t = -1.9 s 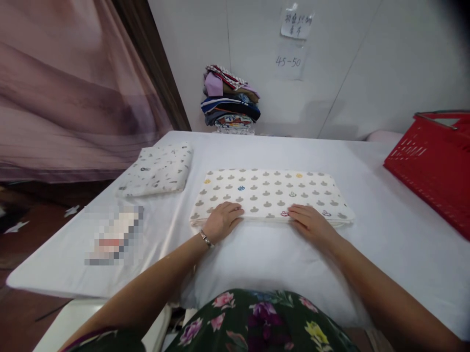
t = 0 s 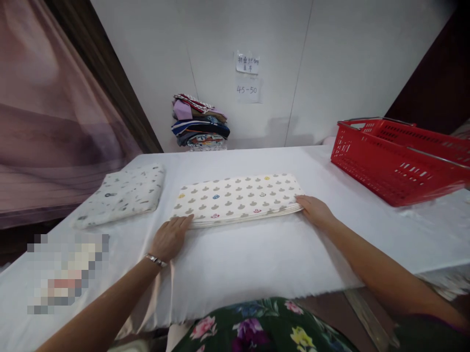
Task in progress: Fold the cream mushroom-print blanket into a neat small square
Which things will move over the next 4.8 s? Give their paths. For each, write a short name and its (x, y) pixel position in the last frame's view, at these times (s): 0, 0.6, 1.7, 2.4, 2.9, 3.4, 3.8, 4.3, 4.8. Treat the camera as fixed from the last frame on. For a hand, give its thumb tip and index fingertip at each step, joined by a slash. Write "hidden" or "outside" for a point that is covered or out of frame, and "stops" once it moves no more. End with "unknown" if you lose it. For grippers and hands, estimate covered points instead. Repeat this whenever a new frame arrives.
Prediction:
left hand: (181, 229)/(194, 218) (205, 225)/(216, 214) (232, 218)/(239, 213) (236, 222)/(237, 216) (244, 222)/(244, 224) (216, 226)/(218, 226) (187, 219)/(185, 211) (206, 209)/(203, 202) (211, 195)/(208, 187)
right hand: (303, 208)/(294, 201) (290, 211)/(278, 205) (260, 214)/(252, 209) (261, 216)/(253, 213) (260, 218)/(253, 214) (261, 220)/(254, 216) (261, 223)/(251, 218) (256, 202)/(254, 195) (255, 185)/(257, 178)

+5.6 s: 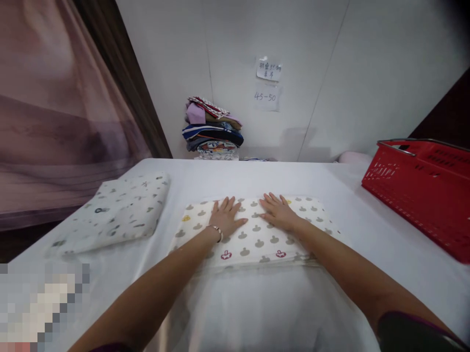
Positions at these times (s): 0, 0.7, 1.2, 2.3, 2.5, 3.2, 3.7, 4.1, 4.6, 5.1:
left hand: (247, 219)/(240, 204) (233, 242)/(230, 223) (203, 277)/(205, 249) (190, 281)/(197, 262) (218, 278)/(222, 258) (276, 258)/(275, 258) (276, 262)/(277, 259) (276, 258)/(273, 260) (276, 266)/(277, 255) (268, 264)/(275, 259)
right hand: (263, 216)/(261, 201) (272, 242)/(268, 224) (336, 248)/(328, 233) (349, 259)/(336, 248) (334, 259)/(321, 252) (330, 256)/(319, 252) (334, 262)/(322, 255) (335, 258)/(325, 255) (334, 268)/(325, 258) (338, 265)/(323, 256)

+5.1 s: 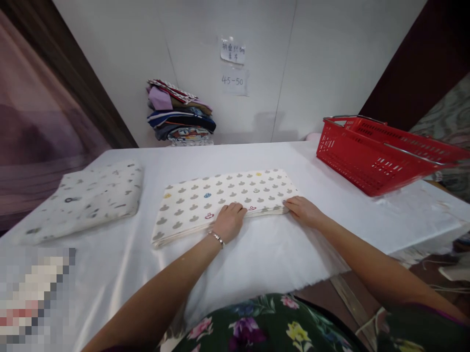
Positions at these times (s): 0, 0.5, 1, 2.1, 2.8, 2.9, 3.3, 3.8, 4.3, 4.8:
left hand: (240, 217)/(246, 213) (245, 217)/(246, 210) (245, 216)/(246, 211) (241, 216)/(248, 211) (241, 217)/(242, 221) (242, 216)/(243, 221) (246, 220)/(248, 222) (245, 218)/(247, 220) (250, 217)/(251, 218) (253, 221)/(254, 221)
right hand: (291, 209)/(282, 206) (291, 206)/(282, 202) (287, 207)/(282, 204) (290, 208)/(283, 207) (291, 207)/(281, 204) (292, 207)/(281, 203) (294, 207)/(284, 204) (288, 208)/(278, 203) (286, 205)/(278, 204) (281, 211)/(273, 204)

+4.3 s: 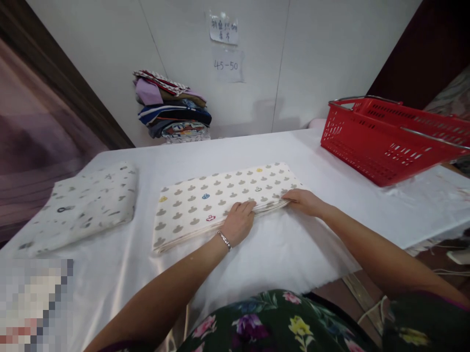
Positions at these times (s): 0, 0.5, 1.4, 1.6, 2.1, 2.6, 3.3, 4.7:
cream mushroom-print blanket: (228, 196) (229, 198) (240, 201) (241, 201) (242, 200) (232, 201) (227, 201) (232, 204)
left hand: (251, 217)/(253, 218) (254, 222)/(256, 222) (254, 224)/(254, 222) (239, 223)/(242, 218) (174, 241)/(182, 235) (161, 253)/(179, 235) (175, 232)/(177, 215) (166, 188)/(161, 189)
right hand: (290, 202)/(280, 201) (284, 209)/(276, 202) (266, 222)/(260, 218) (268, 221)/(260, 217) (267, 223)/(260, 218) (268, 223)/(255, 220) (299, 188)/(302, 192) (286, 166)/(283, 171)

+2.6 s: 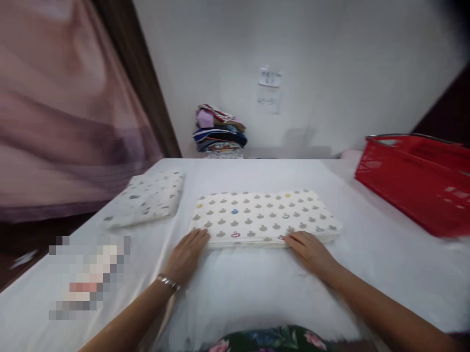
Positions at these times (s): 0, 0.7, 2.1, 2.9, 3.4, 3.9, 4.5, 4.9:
left hand: (195, 249)/(211, 237) (207, 233)/(210, 219) (207, 193)/(202, 194) (209, 195)/(204, 194) (241, 207)/(237, 196) (237, 204)/(230, 194) (215, 215)/(208, 204) (205, 209)/(203, 203)
right hand: (296, 247)/(282, 240) (331, 218)/(334, 223) (317, 192)/(314, 197) (311, 192)/(314, 196) (267, 205)/(266, 193) (264, 206)/(265, 195) unknown

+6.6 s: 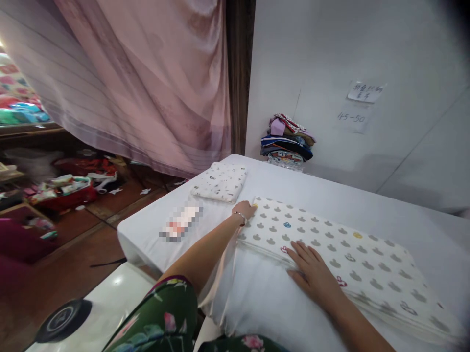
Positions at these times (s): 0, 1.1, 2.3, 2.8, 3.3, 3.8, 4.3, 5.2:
cream mushroom-print blanket: (323, 249) (305, 234) (309, 238) (311, 241) (305, 244) (314, 240) (336, 166) (312, 255)
left hand: (257, 206)/(251, 210) (265, 220)/(263, 207) (267, 217)/(263, 207) (266, 196)/(263, 192) unknown
right hand: (292, 271)/(286, 250) (359, 259)/(360, 248) (416, 276)/(412, 280) (403, 247)/(402, 248) (389, 239)/(384, 233) (405, 243)/(401, 234) outside outside

